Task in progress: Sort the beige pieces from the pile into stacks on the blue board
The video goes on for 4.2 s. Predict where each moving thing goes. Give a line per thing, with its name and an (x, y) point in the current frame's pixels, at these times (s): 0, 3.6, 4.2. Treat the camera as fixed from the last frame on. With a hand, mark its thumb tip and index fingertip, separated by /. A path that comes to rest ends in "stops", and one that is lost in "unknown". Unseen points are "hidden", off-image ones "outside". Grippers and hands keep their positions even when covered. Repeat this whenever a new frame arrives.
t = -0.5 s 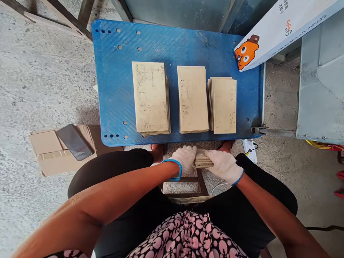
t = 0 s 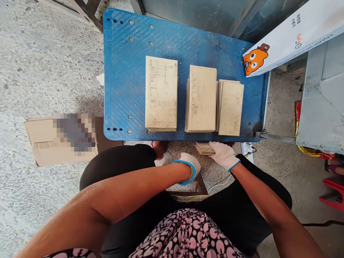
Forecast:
bunch of beige boards: (204, 148) hidden (214, 146)
bunch of beige boards: (231, 108) (233, 115) (244, 109)
left hand: (190, 176)/(194, 171) (242, 126)/(229, 121) (252, 117)/(244, 113)
right hand: (210, 155)/(208, 146) (244, 114)/(239, 121) (258, 115)/(246, 115)

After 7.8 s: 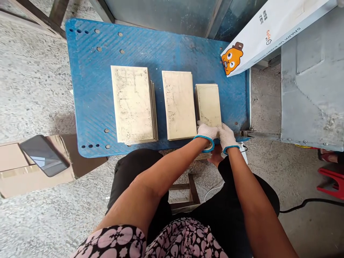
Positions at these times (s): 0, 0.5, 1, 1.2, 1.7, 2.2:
bunch of beige boards: hidden (211, 109) (220, 112) (234, 103) (217, 114) (224, 153)

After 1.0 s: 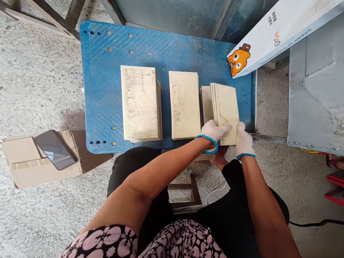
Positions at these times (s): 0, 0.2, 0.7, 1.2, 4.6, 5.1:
bunch of beige boards: (225, 113) (239, 104) (223, 114) (229, 154) (204, 159) (204, 159)
left hand: (233, 128)/(222, 126) (241, 119)/(229, 115) (229, 105)/(222, 102) unknown
right hand: (239, 122)/(232, 129) (251, 121)/(241, 126) (238, 130)/(235, 133) (229, 163)/(233, 135) (222, 123)/(220, 125) (223, 122)/(219, 126)

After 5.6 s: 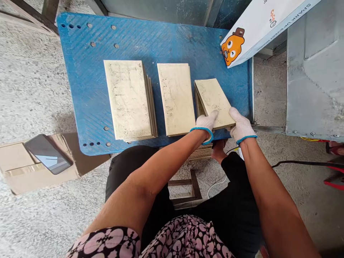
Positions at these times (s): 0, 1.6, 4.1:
bunch of beige boards: (214, 104) (221, 152) (197, 149)
left hand: (217, 112)/(213, 117) (218, 161)/(215, 156) (212, 163)/(212, 159)
right hand: (229, 108)/(227, 110) (229, 150)/(243, 122) (215, 123)/(216, 121)

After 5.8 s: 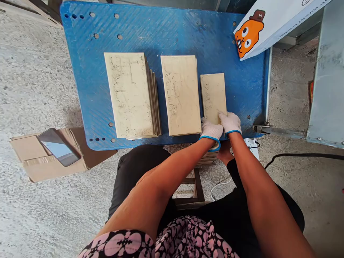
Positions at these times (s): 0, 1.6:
bunch of beige boards: (214, 99) (243, 114)
right hand: (219, 113)/(220, 116) (262, 127)/(245, 127)

